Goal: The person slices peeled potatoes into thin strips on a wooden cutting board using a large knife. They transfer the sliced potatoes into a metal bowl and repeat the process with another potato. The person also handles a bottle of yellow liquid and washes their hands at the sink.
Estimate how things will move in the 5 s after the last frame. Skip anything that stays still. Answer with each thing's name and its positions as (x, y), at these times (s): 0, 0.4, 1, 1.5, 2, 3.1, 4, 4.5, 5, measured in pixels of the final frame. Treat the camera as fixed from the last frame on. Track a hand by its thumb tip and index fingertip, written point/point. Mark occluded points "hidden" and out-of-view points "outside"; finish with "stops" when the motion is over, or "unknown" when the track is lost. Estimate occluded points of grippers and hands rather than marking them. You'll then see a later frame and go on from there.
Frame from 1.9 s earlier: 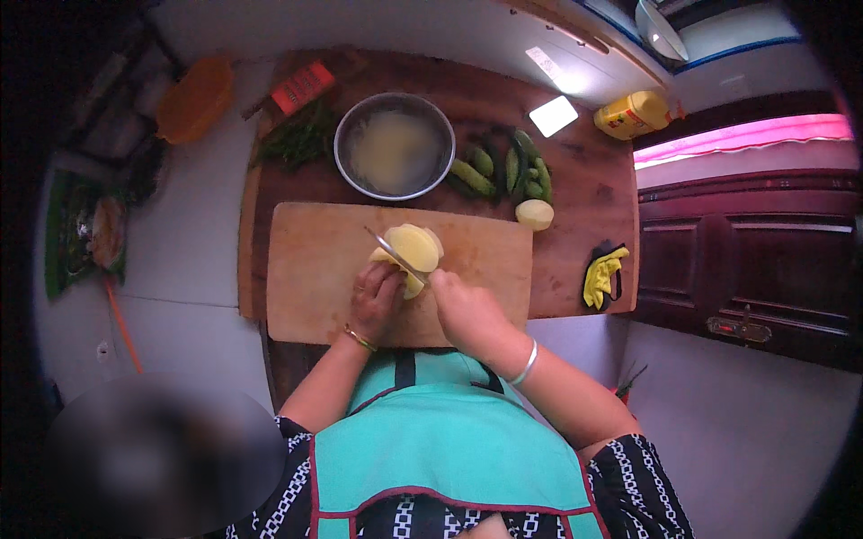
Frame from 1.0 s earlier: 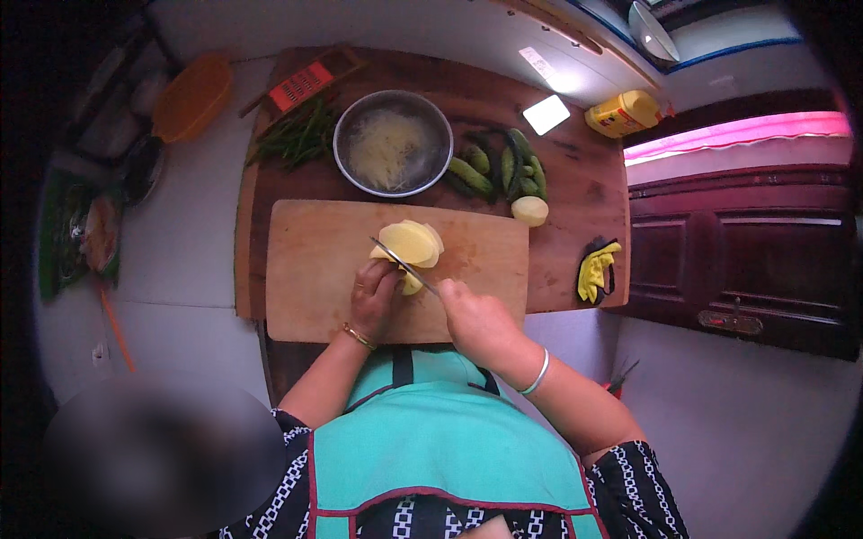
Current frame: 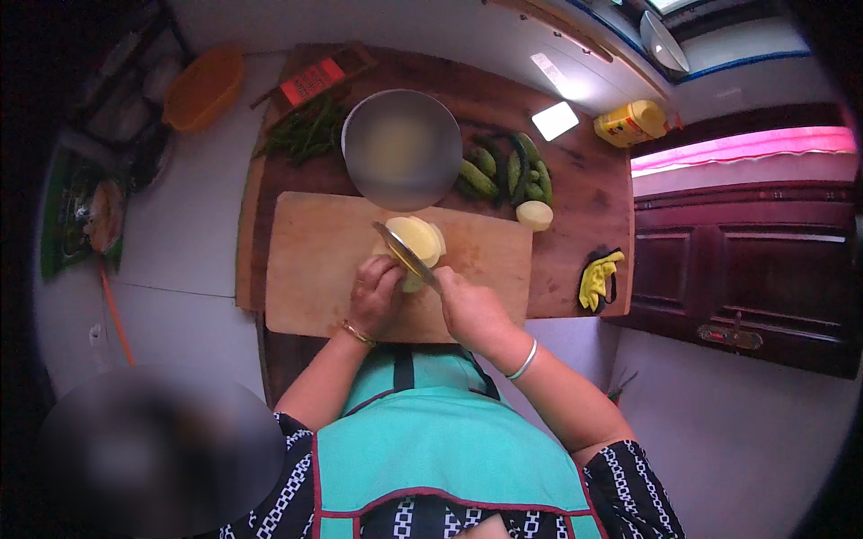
large kitchen cleaver: (409, 255) (410, 249) (415, 259) (407, 251) (402, 261) (397, 256) (405, 263) (390, 251) (392, 257)
right hand: (451, 298)/(445, 282) (452, 295)/(443, 273) (453, 285)/(449, 263) (456, 292)/(450, 274) (450, 305)/(444, 289) (444, 302)/(441, 287) (455, 306)/(451, 294) (434, 294)/(430, 284) (439, 297)/(437, 287)

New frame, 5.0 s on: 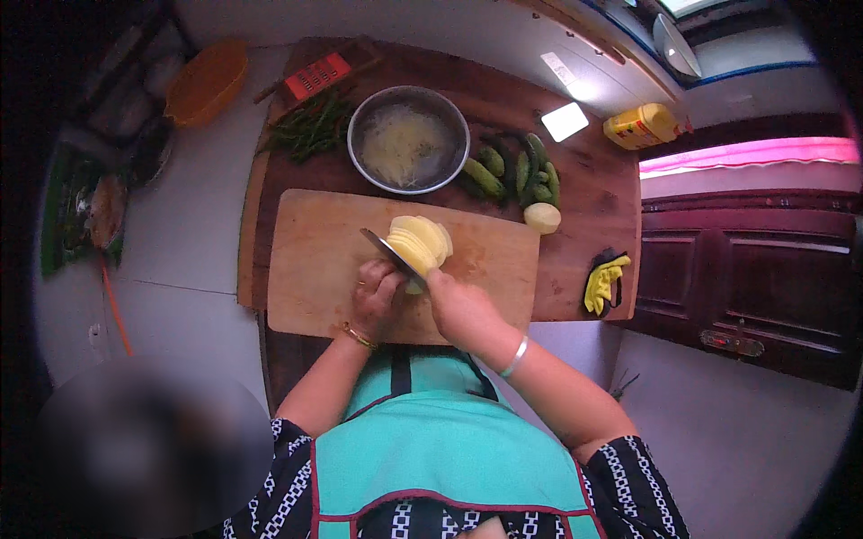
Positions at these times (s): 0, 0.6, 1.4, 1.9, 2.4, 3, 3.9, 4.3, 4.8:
sliced peeled potato: (417, 248) (416, 248) (416, 248) (416, 248) (417, 245) (417, 246) (416, 247) (416, 246) (444, 241)
left hand: (402, 280)/(404, 274) (398, 282)/(399, 274) (396, 280)/(400, 274) (397, 280)/(398, 274) (395, 284)/(397, 277) (396, 283)/(399, 275) (388, 282)/(392, 275) (389, 279)/(390, 272) (336, 238)/(392, 234)
right hand: (442, 301)/(441, 290) (455, 311)/(451, 298) (453, 305)/(450, 294) (448, 302)/(444, 289) (428, 295)/(431, 286) (432, 297)/(433, 286) (418, 295)/(421, 284) (431, 290)/(434, 275) (434, 273)/(430, 280)

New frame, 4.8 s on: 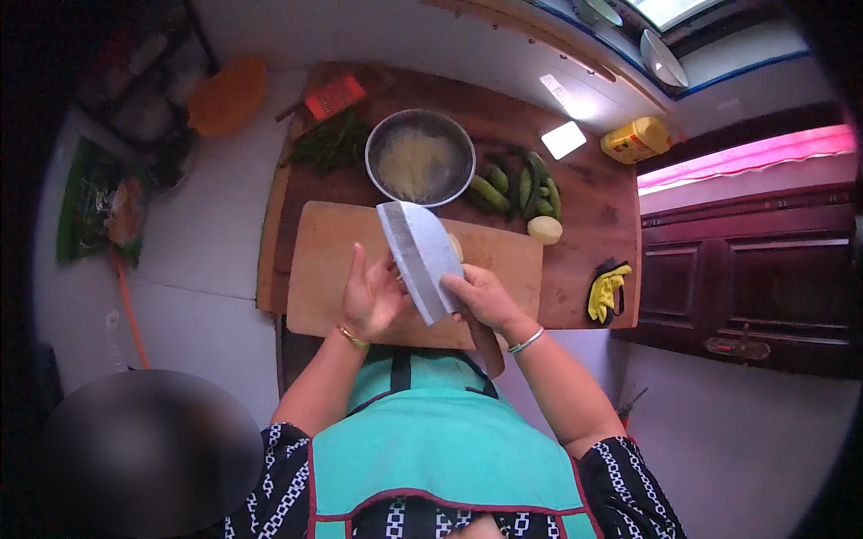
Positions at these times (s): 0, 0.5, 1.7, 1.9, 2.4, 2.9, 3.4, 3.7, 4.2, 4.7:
large kitchen cleaver: (423, 261) (510, 259) (509, 279) stops
sliced peeled potato: (454, 248) (434, 257) (422, 252) stops
yellow dish soap pump bottle: (636, 140) (636, 140) (636, 140) (636, 140) (636, 140) (627, 132) (651, 140) (706, 176) (697, 444) outside
smartphone with bright screen: (564, 139) (564, 139) (605, 160) (602, 162) (619, 166) (631, 173) stops
left hand: (356, 243)/(407, 242) (422, 263)/(412, 230) (480, 249)/(474, 224) (478, 247)/(472, 224) (487, 237)/(484, 216) (603, 155)/(603, 137) (642, 131)/(646, 118) (692, 181)/(698, 167) (673, 430)/(689, 423) outside
right hand: (446, 277)/(442, 285) (514, 273)/(515, 278) (575, 184)/(567, 168) (583, 194)/(580, 179) (641, 160)/(638, 158) (638, 138)/(637, 134) (651, 138)/(648, 131) (701, 182)/(696, 170) (686, 426)/(682, 418) outside

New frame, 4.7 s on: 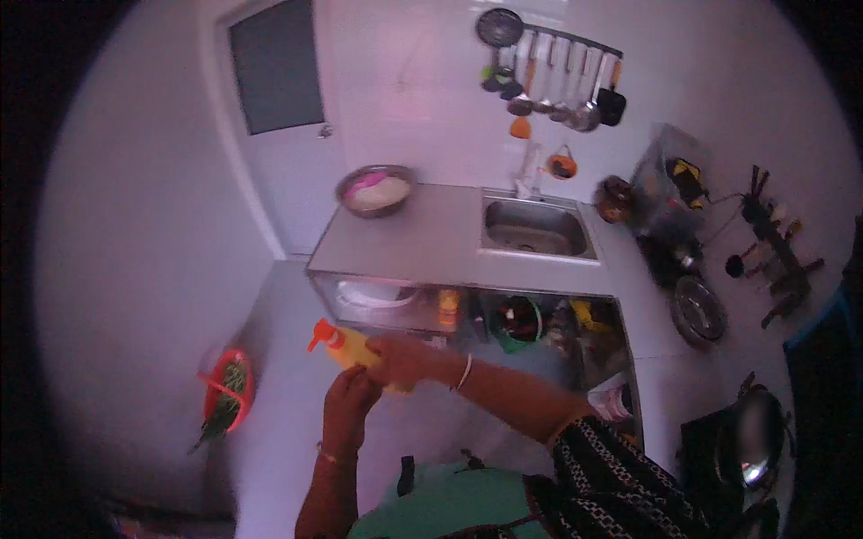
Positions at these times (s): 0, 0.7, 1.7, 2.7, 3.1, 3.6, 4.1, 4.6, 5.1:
yellow dish soap pump bottle: (364, 356) (379, 137) (426, 144) (374, 140) hidden hidden hidden hidden hidden
left hand: (354, 369)/(354, 352) (383, 149)/(393, 146) (432, 168)/(436, 169) (265, 301)/(268, 299) (223, 510)/(222, 506) outside unknown
right hand: (356, 364)/(365, 344) (401, 142)/(400, 139) (447, 150)/(449, 150) (265, 300)/(259, 305) (218, 508)/(221, 517) outside unknown

